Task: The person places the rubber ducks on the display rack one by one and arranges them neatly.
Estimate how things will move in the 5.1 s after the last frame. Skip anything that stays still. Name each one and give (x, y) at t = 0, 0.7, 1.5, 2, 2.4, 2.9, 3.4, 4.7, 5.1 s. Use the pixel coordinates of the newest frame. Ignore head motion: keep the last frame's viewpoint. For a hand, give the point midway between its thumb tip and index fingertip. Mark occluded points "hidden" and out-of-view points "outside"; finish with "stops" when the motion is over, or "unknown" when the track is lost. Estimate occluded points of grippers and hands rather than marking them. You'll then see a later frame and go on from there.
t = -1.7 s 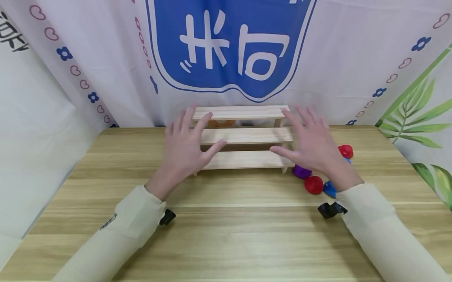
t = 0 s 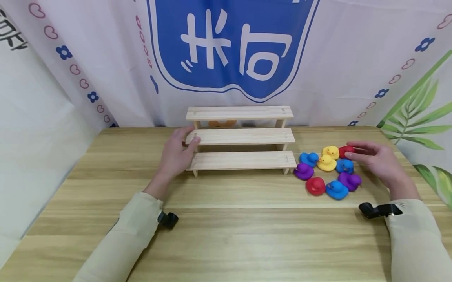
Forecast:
red rubber duck: (346, 152) (347, 151) (347, 149) (347, 147) (346, 141) (339, 133) (322, 131) (274, 129) (259, 127)
right hand: (339, 147) (338, 148) (340, 147) (341, 143) (338, 137) (331, 129) (311, 129) (265, 130) (251, 128)

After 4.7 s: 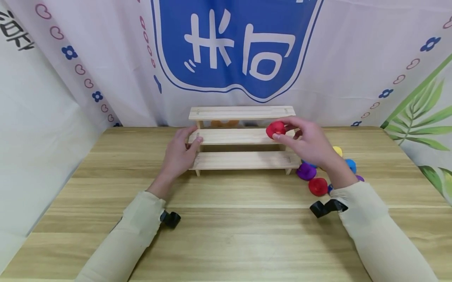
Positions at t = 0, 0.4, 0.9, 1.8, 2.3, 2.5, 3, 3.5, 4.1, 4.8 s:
red rubber duck: (276, 129) (261, 127) (243, 124) (217, 116) (215, 114) stops
right hand: (267, 130) (254, 128) (235, 124) (208, 117) (205, 114) (205, 113) (205, 111) (210, 110) (227, 117) (266, 124)

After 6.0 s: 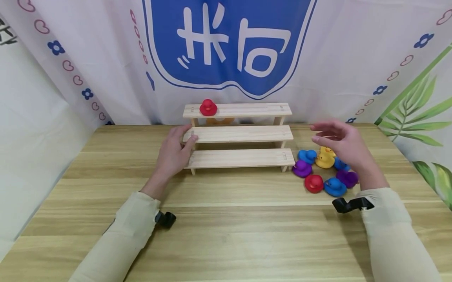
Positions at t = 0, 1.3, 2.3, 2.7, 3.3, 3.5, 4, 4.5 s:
yellow rubber duck: (328, 150) (330, 148) (330, 146) (331, 145) (325, 138) (322, 136) (312, 135) (299, 131)
right hand: (307, 131) (321, 144) (321, 144) (321, 143) (315, 136) (311, 134) (302, 133) (290, 130)

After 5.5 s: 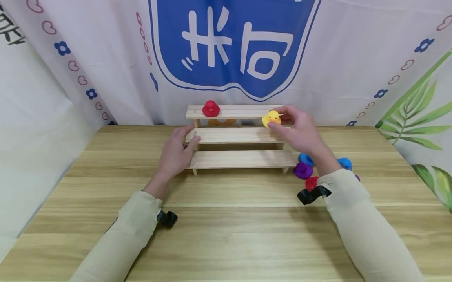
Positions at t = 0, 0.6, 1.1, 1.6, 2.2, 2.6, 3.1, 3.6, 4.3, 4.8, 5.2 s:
yellow rubber duck: (271, 119) (255, 115) (246, 110) stops
right hand: (264, 119) (248, 115) (238, 110) (236, 108) (238, 107) (241, 108) (252, 111) (268, 117) (293, 131) (308, 132) (313, 138)

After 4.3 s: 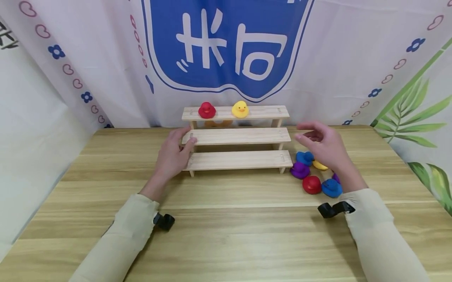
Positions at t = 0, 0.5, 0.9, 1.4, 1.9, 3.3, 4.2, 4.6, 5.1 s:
yellow rubber duck: (319, 165) (319, 165) (319, 165) (319, 165) (320, 161) (319, 143) (308, 136) (297, 130) (280, 119)
right hand: (289, 131) (304, 132) (309, 138) (307, 145) (308, 158) (309, 141) (298, 134) (289, 128) (274, 118)

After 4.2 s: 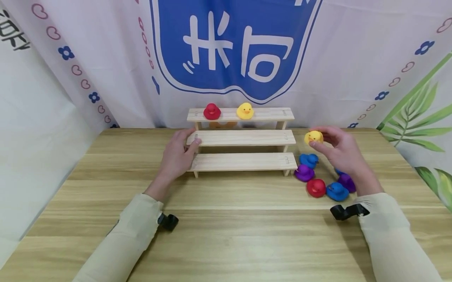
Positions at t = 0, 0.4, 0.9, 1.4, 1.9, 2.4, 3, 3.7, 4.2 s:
yellow rubber duck: (314, 139) (303, 133) (286, 122) (279, 115) (274, 112) stops
right hand: (303, 136) (294, 131) (279, 120) (272, 113) (268, 109) (267, 108) (274, 111) (293, 123) (295, 132)

